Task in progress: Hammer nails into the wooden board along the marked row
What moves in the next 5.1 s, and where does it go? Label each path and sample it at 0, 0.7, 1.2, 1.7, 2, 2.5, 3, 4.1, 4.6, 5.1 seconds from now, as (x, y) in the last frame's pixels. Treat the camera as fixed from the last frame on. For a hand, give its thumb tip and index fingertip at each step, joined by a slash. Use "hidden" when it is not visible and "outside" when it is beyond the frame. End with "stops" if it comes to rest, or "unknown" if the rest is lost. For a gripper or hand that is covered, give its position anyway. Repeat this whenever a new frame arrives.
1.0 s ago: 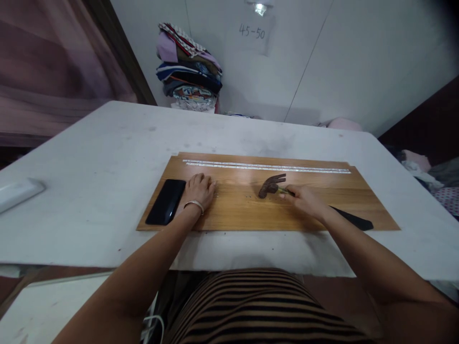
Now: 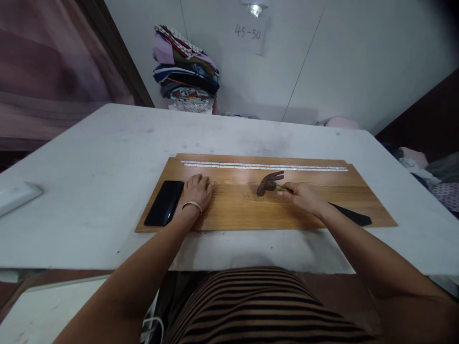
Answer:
claw hammer with black grip: (288, 189) (286, 191) (286, 191) (286, 191) (288, 189) (288, 189) (289, 189) (219, 198) (242, 183) (247, 184)
left hand: (211, 183)/(209, 179) (211, 183)/(209, 180) (211, 183)/(210, 180) (209, 182)/(210, 180) (209, 182)/(210, 180) (209, 182)/(210, 180) (206, 179)/(206, 176) (241, 170)/(239, 179) (248, 187)/(244, 193) (253, 187)/(249, 194)
right hand: (278, 192)/(283, 198) (277, 193)/(279, 198) (278, 194)/(281, 199) (277, 193)/(280, 198) (279, 192)/(284, 198) (278, 192)/(283, 198) (278, 192)/(285, 197) (318, 179)/(315, 178) (317, 182)/(315, 183) (317, 182)/(315, 183)

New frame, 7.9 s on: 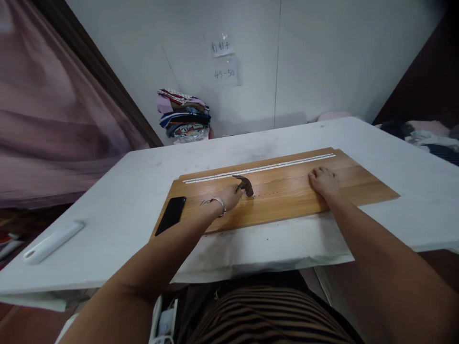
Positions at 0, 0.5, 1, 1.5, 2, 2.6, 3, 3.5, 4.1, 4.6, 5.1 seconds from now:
right hand: (311, 173)/(311, 175) (312, 173)/(311, 175) (312, 173)/(312, 175) (312, 173)/(312, 176) (312, 173)/(312, 176) (312, 173)/(312, 175) (312, 173)/(312, 175) (310, 173)/(312, 174) (303, 175)/(312, 171) stops

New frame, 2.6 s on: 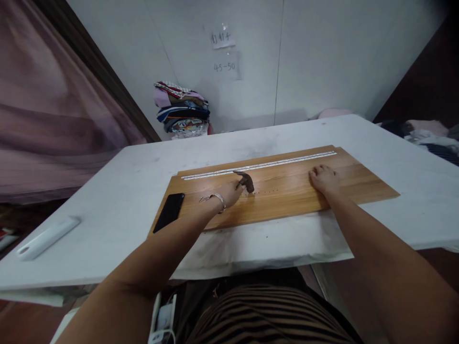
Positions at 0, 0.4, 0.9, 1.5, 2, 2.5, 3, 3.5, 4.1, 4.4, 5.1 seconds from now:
right hand: (312, 171)/(312, 173) (312, 171)/(312, 173) (310, 171)/(312, 172) (303, 173)/(312, 169) (304, 173)/(311, 171) stops

